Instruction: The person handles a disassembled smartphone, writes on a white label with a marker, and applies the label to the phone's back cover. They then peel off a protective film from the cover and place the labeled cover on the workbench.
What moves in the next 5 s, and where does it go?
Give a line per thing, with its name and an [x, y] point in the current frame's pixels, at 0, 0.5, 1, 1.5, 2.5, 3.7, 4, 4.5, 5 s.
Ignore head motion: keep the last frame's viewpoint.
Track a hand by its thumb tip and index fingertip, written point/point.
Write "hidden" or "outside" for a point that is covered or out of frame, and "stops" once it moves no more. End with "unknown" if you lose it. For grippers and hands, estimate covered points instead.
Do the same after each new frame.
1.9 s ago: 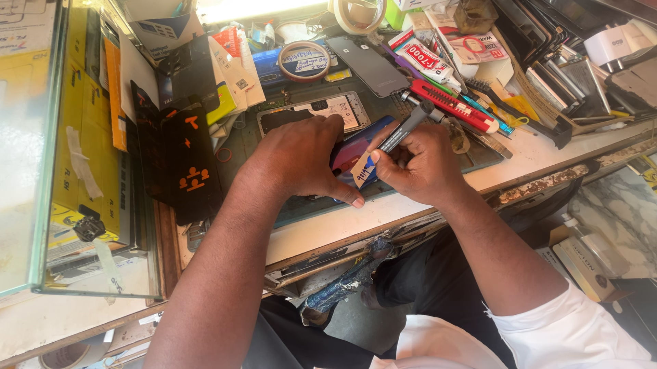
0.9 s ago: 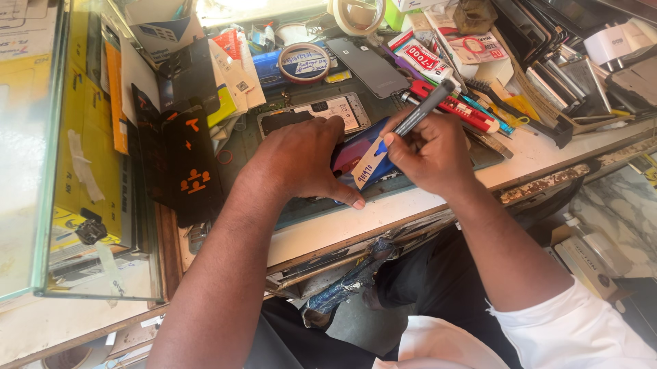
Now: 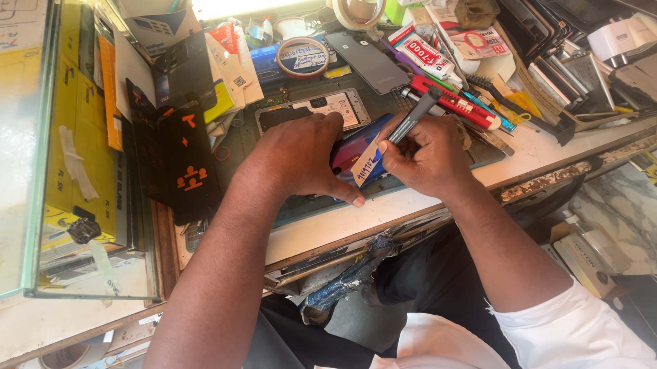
grey marker with blue cap: [410, 120] [409, 120] [420, 111] [413, 117] [418, 109] [413, 120] [414, 118] stops
right hand: [381, 145]/[383, 142] [379, 140]/[383, 137] [389, 131]/[391, 131] [385, 135]/[387, 134] [386, 132]/[389, 134] [379, 140]/[381, 137] stops

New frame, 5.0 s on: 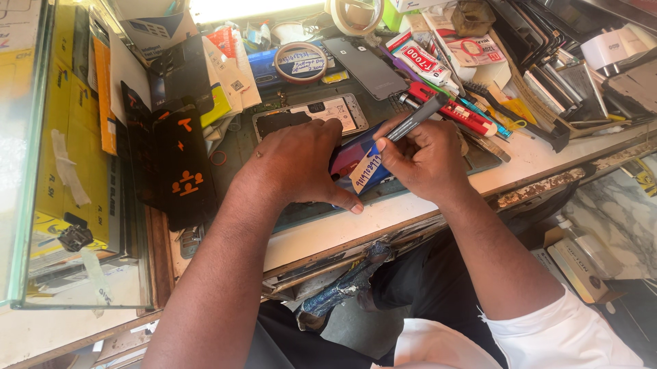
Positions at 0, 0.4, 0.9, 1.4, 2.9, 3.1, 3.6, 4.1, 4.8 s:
grey marker with blue cap: [413, 121] [410, 121] [409, 120] [412, 116] [428, 113] [425, 115] [431, 114] [431, 141] [398, 159]
left hand: [355, 216]/[329, 149] [354, 216]/[328, 149] [355, 215]/[329, 149] [355, 216]/[330, 147] [350, 214]/[328, 150] [349, 214]/[328, 149] [347, 214]/[327, 150] [378, 195]/[358, 52] [407, 198]/[404, 101]
right hand: [377, 143]/[380, 139] [377, 143]/[379, 139] [379, 140]/[381, 140] [381, 138]/[383, 139] [398, 128]/[398, 126] [396, 129]/[395, 128] [400, 125]/[400, 123] [409, 146]/[404, 128] [376, 173]/[380, 152]

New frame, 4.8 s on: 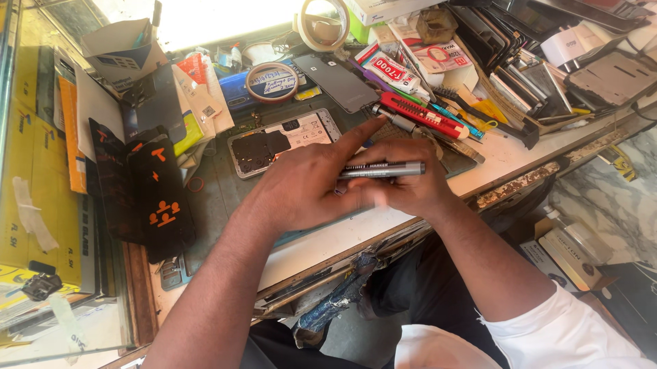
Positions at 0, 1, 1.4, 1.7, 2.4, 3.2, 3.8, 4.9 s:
grey marker with blue cap: [375, 170] [286, 72] [192, 118] [126, 151] stops
blue phone back cover with label: [339, 175] [339, 175] [339, 175] [339, 175] [333, 152] [299, 133] stops
black smartphone without back cover: hidden [330, 193] [330, 193] [330, 193] [330, 193] [328, 182] [331, 85] [322, 115]
left hand: [386, 207]/[375, 112] [277, 91]/[268, 85] [144, 104]/[96, 48] [337, 203]/[311, 135] [315, 191]/[304, 120] [283, 165]/[275, 109] [325, 107]/[306, 78] [352, 127]/[314, 104]
right hand: [356, 185]/[359, 163] [373, 137]/[375, 121] [377, 138]/[379, 127] [380, 138]/[378, 121] [394, 131]/[391, 113] [357, 202]/[335, 155] [355, 106]/[339, 90] [347, 106]/[341, 99]

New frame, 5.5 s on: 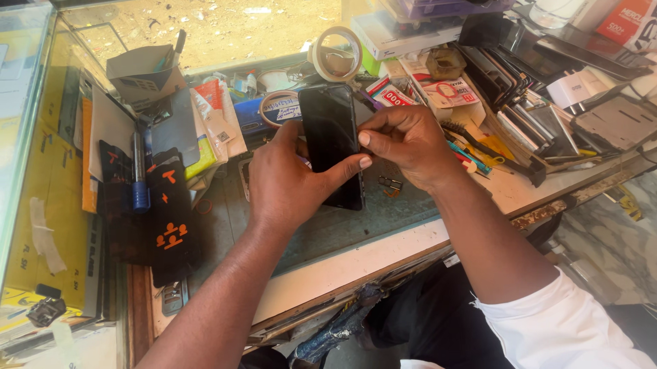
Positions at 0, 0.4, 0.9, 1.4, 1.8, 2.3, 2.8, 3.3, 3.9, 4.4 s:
blue phone back cover with label: [315, 164] [315, 164] [315, 164] [315, 164] [315, 164] [315, 164] [315, 164] [316, 160] [310, 146] [292, 142]
black smartphone without back cover: [333, 147] [336, 149] [338, 146] [256, 116] [263, 123] [310, 221] [319, 218] stops
left hand: [369, 164]/[318, 143] [368, 174]/[321, 140] [364, 167]/[321, 144] [258, 106]/[266, 99] [276, 110]/[277, 102] [319, 257]/[326, 185] [316, 196]/[308, 154] [303, 192]/[291, 136] [298, 184]/[287, 109] [285, 176]/[265, 112]
right hand: [365, 138]/[363, 138] [370, 138]/[365, 138] [369, 135]/[363, 132] [346, 144]/[343, 130] [338, 179]/[309, 133] [353, 140]/[339, 112] [362, 150]/[361, 143] [374, 169]/[372, 160] [354, 133]/[360, 128] [369, 166]/[368, 161]

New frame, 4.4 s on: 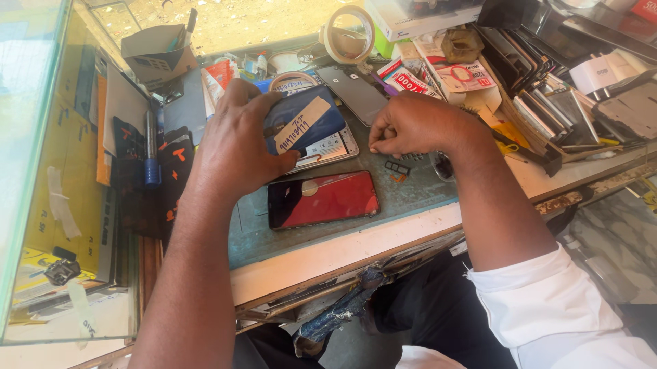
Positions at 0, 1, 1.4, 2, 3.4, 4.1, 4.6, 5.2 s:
blue phone back cover with label: [298, 123] [318, 103] [322, 107] [306, 135] [296, 154] [297, 159] [300, 152] [303, 167]
left hand: [293, 158]/[274, 93] [325, 145]/[296, 80] [330, 142]/[302, 86] [315, 122]/[299, 115] [298, 139]/[296, 131] [303, 143]/[308, 129] [304, 141]/[300, 125] [310, 147]/[309, 133]
right hand: [379, 151]/[377, 147] [343, 89]/[340, 67] [349, 84]/[352, 82] [335, 118]/[342, 108] [323, 135]/[332, 125] [323, 137]/[336, 129] [321, 150]/[322, 129] [330, 147]/[330, 139]

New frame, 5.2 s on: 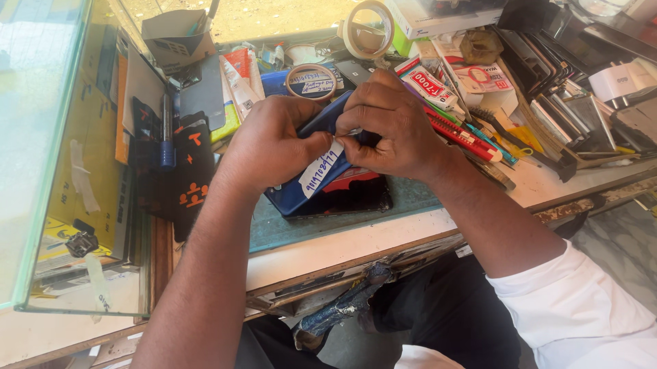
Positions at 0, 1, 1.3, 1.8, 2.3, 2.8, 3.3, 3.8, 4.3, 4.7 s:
blue phone back cover with label: [316, 159] [308, 142] [297, 144] [288, 145] [304, 138] [316, 142] [325, 134] [339, 132] [341, 128] [305, 103]
torn scrap of white tape: hidden [363, 87] [363, 40] [372, 40] [382, 39] [405, 18] [406, 13] [415, 12] [410, 10] [376, 21]
left hand: [324, 139]/[324, 125] [320, 141]/[311, 121] [312, 128]/[298, 114] [288, 102]/[279, 110] [292, 97]/[299, 97] [305, 112]/[321, 109] [330, 101]/[340, 106] [348, 119]/[320, 80] [356, 174]/[314, 74] [293, 79]/[313, 81]
right hand: [343, 141]/[345, 133] [370, 97]/[379, 87] [377, 104]/[371, 50] [390, 142]/[361, 94] [372, 97]/[395, 45] [372, 85]/[419, 16] [374, 79]/[419, 8] [383, 66]/[427, 0] [387, 63]/outside [362, 74]/[382, 10]

